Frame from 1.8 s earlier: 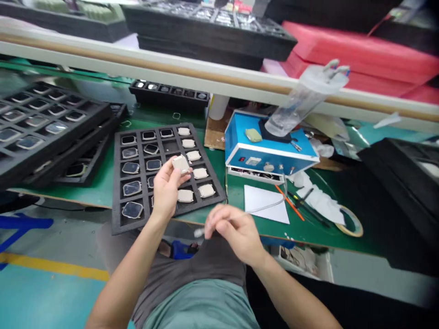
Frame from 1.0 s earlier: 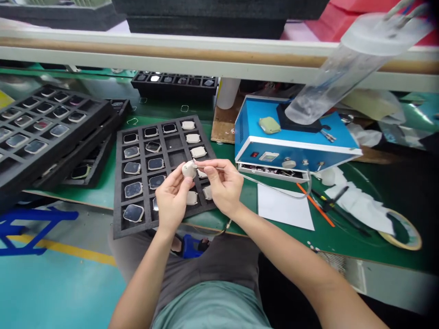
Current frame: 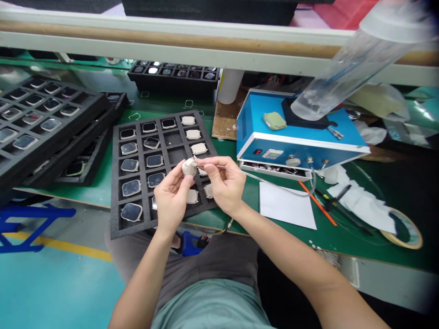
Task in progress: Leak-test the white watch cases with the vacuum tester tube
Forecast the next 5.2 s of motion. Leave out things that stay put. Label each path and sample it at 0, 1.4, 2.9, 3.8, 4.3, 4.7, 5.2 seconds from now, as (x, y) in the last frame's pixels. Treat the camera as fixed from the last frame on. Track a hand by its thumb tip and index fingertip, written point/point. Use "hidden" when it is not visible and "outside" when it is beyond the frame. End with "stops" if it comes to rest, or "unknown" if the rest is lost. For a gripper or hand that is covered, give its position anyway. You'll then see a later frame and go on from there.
clear vacuum tester tube: (259, 180) (264, 178) (262, 178) (264, 179) (264, 179) (267, 184) (270, 178)
white watch case: (189, 167) (190, 164) (189, 164) (189, 164) (190, 164) (180, 162) (197, 111)
left hand: (193, 176)/(186, 160) (191, 172)/(183, 157) (192, 172)/(183, 157) (192, 172)/(183, 157) (192, 172)/(183, 157) (181, 163)/(172, 150) (201, 116)/(191, 103)
right hand: (207, 165)/(204, 164) (203, 161)/(200, 160) (203, 162)/(200, 160) (202, 162)/(199, 161) (202, 162)/(200, 160) (213, 161)/(208, 160) (214, 155)/(208, 158)

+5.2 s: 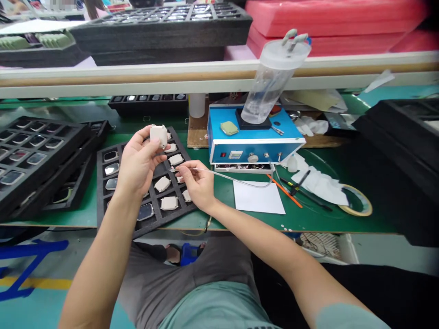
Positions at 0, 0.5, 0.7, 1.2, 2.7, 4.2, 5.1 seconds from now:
clear vacuum tester tube: (230, 178) (230, 179) (226, 191) (231, 188) (260, 233) (252, 223) (249, 220)
white watch case: (158, 136) (158, 166) (159, 170) stops
white watch case: (163, 184) (163, 184) (163, 184) (154, 187) (145, 170) (96, 155) (230, 163)
left hand: (162, 139)/(157, 130) (163, 169)/(159, 162) (163, 172)/(158, 165) (164, 185)/(160, 177) (150, 164)/(151, 161) (111, 134)/(125, 141) (232, 169)/(222, 155)
right hand: (181, 167)/(180, 170) (182, 167)/(182, 169) (177, 173)/(178, 166) (168, 171)/(173, 174) (250, 169)/(245, 167) (250, 168)/(248, 166) (225, 181)/(230, 158)

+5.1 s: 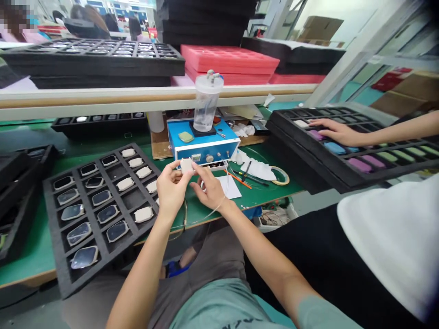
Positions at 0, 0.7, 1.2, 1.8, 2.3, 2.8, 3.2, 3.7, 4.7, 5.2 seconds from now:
clear vacuum tester tube: (214, 211) (202, 221) (201, 218) (200, 215) (193, 184) (194, 183) (195, 184) (183, 180) (185, 177) (189, 174)
white watch case: (187, 166) (144, 196) hidden outside (105, 166) (105, 164) (106, 212) (127, 221) hidden hidden
white watch case: (109, 161) (109, 161) (109, 161) (109, 161) (115, 170) (123, 182) (132, 195) (139, 199) hidden hidden
left hand: (191, 172)/(182, 163) (144, 198)/(144, 187) unknown
right hand: (190, 185)/(189, 164) (182, 197)/(179, 193) unknown

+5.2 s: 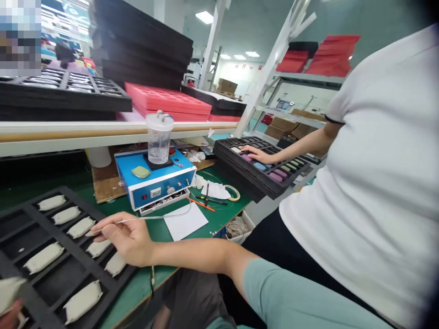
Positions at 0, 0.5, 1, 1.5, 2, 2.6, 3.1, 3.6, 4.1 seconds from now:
clear vacuum tester tube: (155, 218) (158, 217) (150, 228) (148, 228) (147, 228) (147, 228) (150, 226) (156, 222) (156, 222)
white watch case: hidden outside (57, 322) (58, 323) (58, 322) (59, 322) (59, 319) (52, 319) (52, 319)
white watch case: hidden (55, 272) (87, 270) (88, 270) (87, 270) (88, 269) (88, 268) (85, 267) (84, 267)
right hand: (101, 227)/(96, 230) (104, 229)/(101, 229) (101, 250)/(96, 254) (101, 249)/(96, 254) (102, 249)/(97, 253) (100, 251)/(96, 255) (100, 250)/(94, 255) (96, 247)/(87, 255) (96, 246)/(88, 253)

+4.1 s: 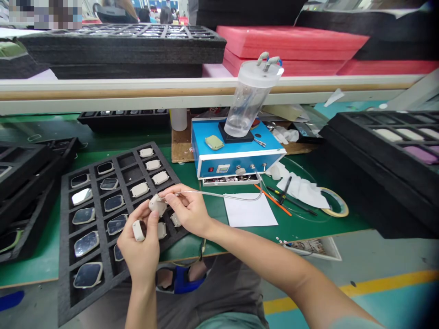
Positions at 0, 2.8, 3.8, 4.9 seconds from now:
white watch case: (139, 230) hidden hidden (145, 208)
right hand: (166, 196)/(161, 198) (165, 189)/(164, 193) (164, 191)/(160, 192) (182, 187)/(178, 190)

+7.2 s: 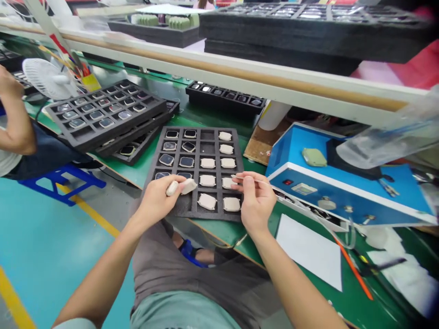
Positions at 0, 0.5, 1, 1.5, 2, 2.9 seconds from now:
clear vacuum tester tube: (298, 208) (289, 206) (288, 201) (287, 199) (285, 202) (284, 201)
white watch case: (172, 188) (196, 179) (194, 180) (198, 183) stops
white watch case: (188, 186) (218, 172) stops
left hand: (187, 184)/(188, 183) (216, 173)/(209, 164) (215, 177)/(206, 171) (217, 178)/(208, 172) stops
right hand: (248, 176)/(242, 176) (239, 180)/(233, 176) stops

